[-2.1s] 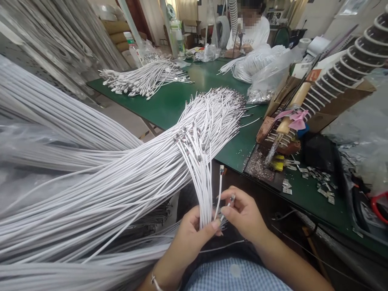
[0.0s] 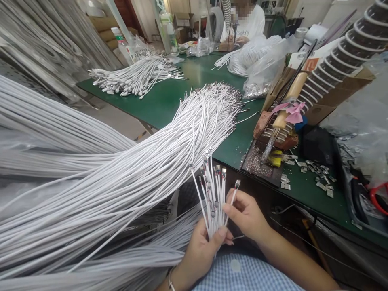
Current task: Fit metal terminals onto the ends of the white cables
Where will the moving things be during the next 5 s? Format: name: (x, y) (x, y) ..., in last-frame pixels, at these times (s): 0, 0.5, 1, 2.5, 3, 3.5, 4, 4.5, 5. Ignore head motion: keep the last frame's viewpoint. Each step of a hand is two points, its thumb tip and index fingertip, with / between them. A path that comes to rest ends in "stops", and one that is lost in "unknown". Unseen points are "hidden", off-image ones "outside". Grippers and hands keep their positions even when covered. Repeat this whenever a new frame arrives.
bunch of white cables with metal terminals: (214, 209) (216, 206) (219, 206) (218, 209) (212, 206) (218, 210) (222, 209) (213, 209) (208, 204)
left hand: (225, 228)/(224, 227) (225, 221)/(224, 209) (229, 223)/(227, 213) (224, 223)/(224, 219) (220, 215)/(224, 215) (226, 224)/(226, 224) (229, 230)/(231, 222) (222, 220)/(220, 216) (217, 211)/(215, 204)
right hand: (223, 207)/(230, 212) (225, 208)/(233, 213) (226, 208)/(230, 211) (235, 205)/(235, 216) (233, 207)/(232, 196) (231, 195)/(235, 205) (227, 185)/(230, 194) (227, 194)/(232, 202) (245, 219)/(246, 233)

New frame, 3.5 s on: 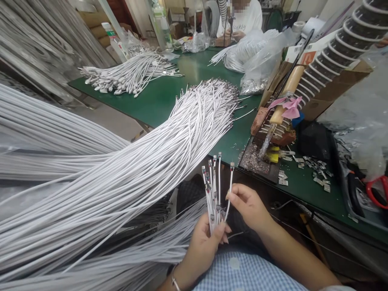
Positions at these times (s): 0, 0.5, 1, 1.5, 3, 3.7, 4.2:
bunch of white cables with metal terminals: (216, 209) (220, 207) (210, 208) (205, 203) (219, 209) (220, 209) (223, 212)
left hand: (224, 222)/(224, 222) (227, 228)/(229, 220) (219, 218)/(218, 214) (214, 210)/(213, 203) (226, 222)/(227, 223) (225, 223)/(227, 219) (231, 227)/(230, 224)
right hand: (228, 193)/(232, 203) (224, 184)/(228, 192) (224, 192)/(229, 201) (243, 217)/(244, 231) (227, 194)/(232, 202) (225, 194)/(229, 200) (222, 197)/(225, 202)

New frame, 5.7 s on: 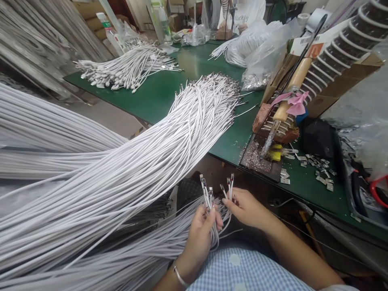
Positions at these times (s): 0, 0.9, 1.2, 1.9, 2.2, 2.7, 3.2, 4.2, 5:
bunch of white cables with metal terminals: (212, 210) (221, 213) (221, 216) (224, 218) (225, 219) (219, 215) (222, 216) (224, 223) (221, 221)
left hand: (214, 209)/(217, 208) (225, 216)/(231, 218) (223, 215)/(230, 217) (226, 218)/(234, 219) (225, 217)/(233, 214) (223, 213)/(224, 209) (225, 213)/(228, 219) (223, 215)/(232, 224) (229, 223)/(231, 212)
right hand: (224, 200)/(227, 207) (220, 205)/(225, 208) (222, 205)/(230, 207) (224, 198)/(228, 208) (224, 199)/(232, 205) (223, 211)/(220, 196) (225, 202)/(228, 209) (223, 204)/(229, 207) (230, 206)/(225, 209)

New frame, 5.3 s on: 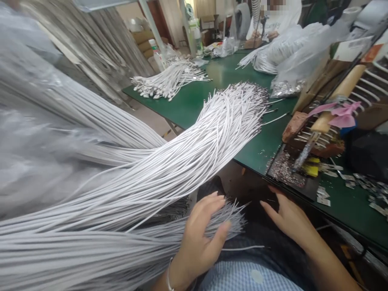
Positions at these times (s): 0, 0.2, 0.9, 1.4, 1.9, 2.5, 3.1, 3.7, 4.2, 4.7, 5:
bunch of white cables with metal terminals: hidden hidden hidden (206, 192) (221, 179) (231, 175) (229, 185) (223, 204) stops
left hand: (223, 227)/(225, 204) (172, 240)/(170, 217) (88, 279)/(39, 256) (151, 277)/(120, 277) (211, 223)/(201, 201) (217, 231)/(214, 218) (228, 235)/(219, 229) (235, 225)/(235, 229) (239, 223)/(236, 223) (242, 225)/(238, 225) (239, 226)/(234, 224)
right hand: (266, 201)/(267, 188) (259, 207)/(258, 200) (216, 230)/(214, 225) (194, 208)/(188, 205) (202, 194)/(203, 191) (220, 183)/(217, 179) (218, 195)/(218, 195) (253, 228)/(249, 231) (241, 212)/(239, 209) (243, 210)/(239, 208) (241, 214)/(239, 220)

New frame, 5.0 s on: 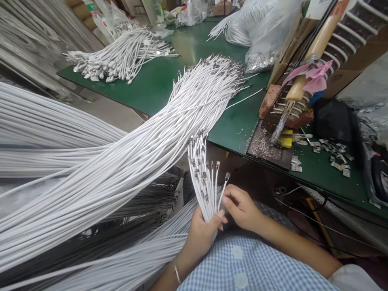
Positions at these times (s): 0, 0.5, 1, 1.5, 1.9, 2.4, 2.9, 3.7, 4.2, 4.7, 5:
bunch of white cables with metal terminals: (208, 194) (211, 196) (215, 197) (214, 197) (215, 196) (215, 196) (216, 195) (214, 195) (211, 194) stops
left hand: (224, 210)/(219, 210) (226, 215)/(222, 214) (227, 216)/(225, 213) (225, 216)/(222, 211) (224, 213)/(224, 209) (226, 211)/(221, 202) (226, 211)/(221, 203) (224, 211)/(220, 203) (221, 209)/(219, 203) (221, 205)/(219, 203) (222, 207)/(219, 200)
right hand: (224, 199)/(223, 205) (226, 192)/(228, 194) (227, 189)/(229, 194) (226, 192)/(233, 196) (222, 194)/(226, 193) (225, 193)/(229, 201) (230, 180)/(232, 188) (223, 183)/(228, 188) (226, 194)/(232, 199) (231, 188)/(231, 185) (223, 200)/(223, 206)

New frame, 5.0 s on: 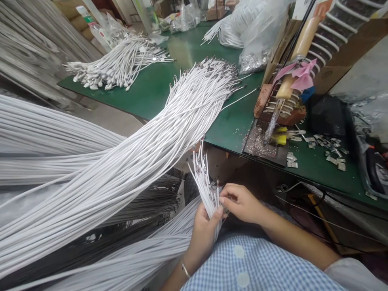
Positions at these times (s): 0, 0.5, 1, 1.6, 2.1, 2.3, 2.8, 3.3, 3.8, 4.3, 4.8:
left hand: (221, 206)/(218, 200) (222, 208)/(219, 197) (221, 208)/(217, 195) (222, 209)/(218, 199) (222, 212)/(219, 204) (225, 215)/(223, 210) (220, 208)/(217, 202) (221, 209)/(218, 202) (221, 210)/(218, 201) (220, 209)/(218, 205) (221, 209)/(219, 205)
right hand: (221, 199)/(221, 206) (218, 201)/(221, 199) (220, 196)/(226, 202) (221, 202)/(223, 203) (221, 194)/(225, 196) (225, 173)/(226, 179) (222, 194)/(229, 198) (221, 201)/(232, 201) (216, 206)/(229, 205) (220, 196)/(229, 198) (221, 189)/(229, 195)

